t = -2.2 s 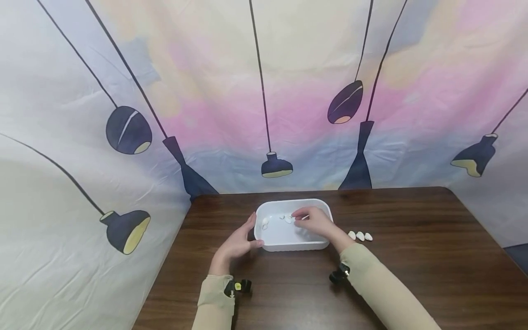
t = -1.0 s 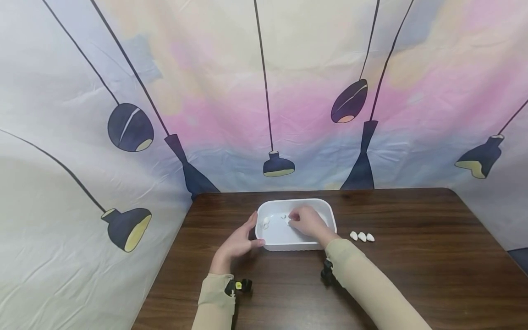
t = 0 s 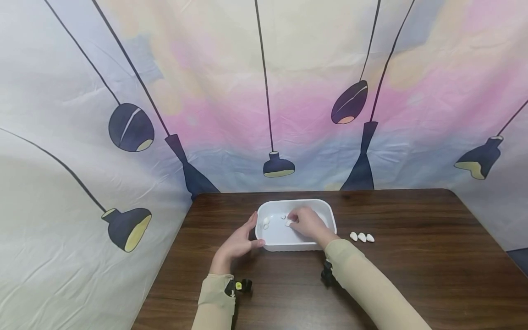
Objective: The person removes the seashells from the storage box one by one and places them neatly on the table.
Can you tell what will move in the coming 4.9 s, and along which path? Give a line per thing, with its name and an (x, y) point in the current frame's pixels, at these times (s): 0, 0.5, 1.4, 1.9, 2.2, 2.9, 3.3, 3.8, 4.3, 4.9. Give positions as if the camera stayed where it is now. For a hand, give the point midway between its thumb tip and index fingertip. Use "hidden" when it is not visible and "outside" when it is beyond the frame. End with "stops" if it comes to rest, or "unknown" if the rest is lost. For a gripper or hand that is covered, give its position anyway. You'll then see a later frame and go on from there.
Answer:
small white seashell: (288, 222) (288, 221) (288, 222) (288, 223) (288, 223) (288, 223) (290, 220) (299, 212) (312, 210) (332, 210)
right hand: (283, 223) (281, 224) (280, 225) (280, 225) (281, 226) (281, 226) (284, 222) (293, 214) (305, 211) (325, 212)

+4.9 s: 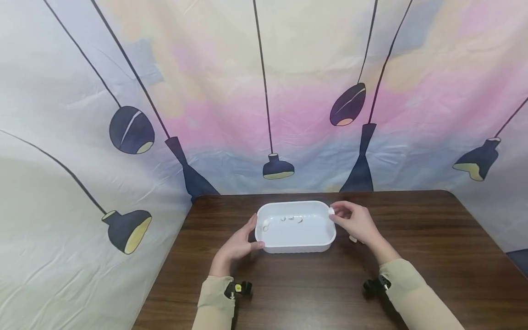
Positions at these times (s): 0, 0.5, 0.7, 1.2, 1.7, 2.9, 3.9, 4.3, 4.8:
small white seashell: (332, 211) (357, 216) (366, 220) (378, 232) (378, 239) stops
right hand: (325, 213) (351, 217) (360, 221) (370, 233) (371, 241) (371, 241) (364, 226) (306, 219) (271, 228)

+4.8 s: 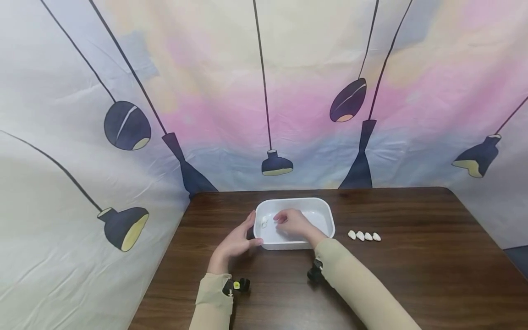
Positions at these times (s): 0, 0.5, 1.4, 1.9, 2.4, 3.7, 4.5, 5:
small white seashell: (264, 220) (264, 220) (265, 218) (268, 218) (271, 219) (271, 221) (322, 214) (381, 228)
right hand: (269, 225) (260, 218) (262, 219) (264, 221) (268, 220) (265, 224) (315, 215) (372, 231)

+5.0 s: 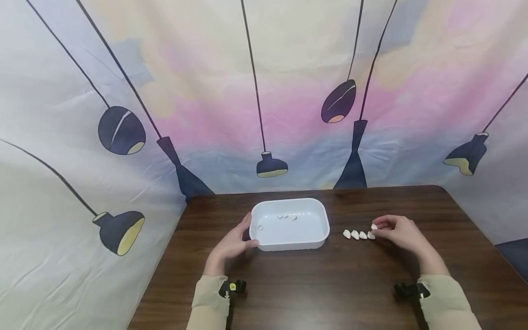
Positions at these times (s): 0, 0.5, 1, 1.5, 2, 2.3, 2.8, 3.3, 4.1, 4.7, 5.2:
small white seashell: (374, 226) (379, 234) stops
right hand: (366, 230) (372, 237) (372, 238) (372, 238) (373, 238) (373, 238) (376, 237) (354, 223) (290, 218) (289, 225) (286, 226)

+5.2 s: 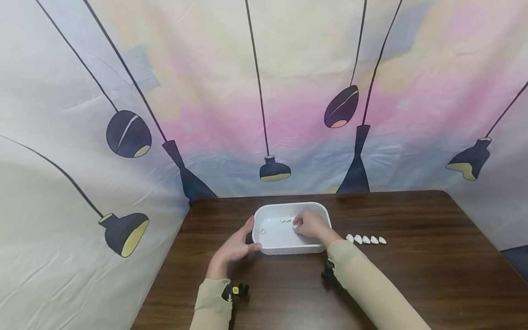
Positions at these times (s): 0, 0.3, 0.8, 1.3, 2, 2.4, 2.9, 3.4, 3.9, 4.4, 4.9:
small white seashell: (295, 225) (294, 226) (295, 227) (295, 225) (296, 224) (302, 219) (327, 218) (353, 226) (384, 229) (391, 238) (390, 240)
right hand: (289, 229) (288, 229) (288, 229) (286, 229) (290, 229) (296, 221) (321, 220) (346, 228) (377, 232) (384, 240) (384, 242)

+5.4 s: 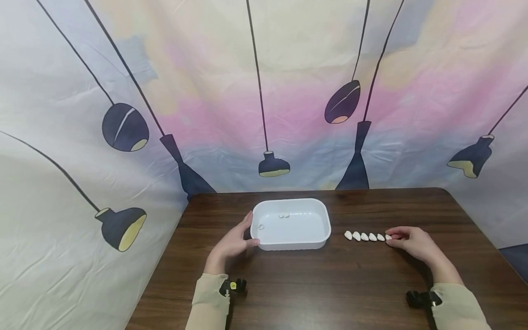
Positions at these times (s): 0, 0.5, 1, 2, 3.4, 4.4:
right hand: (382, 238) (383, 239) (384, 239) (386, 242) (289, 221) (284, 219)

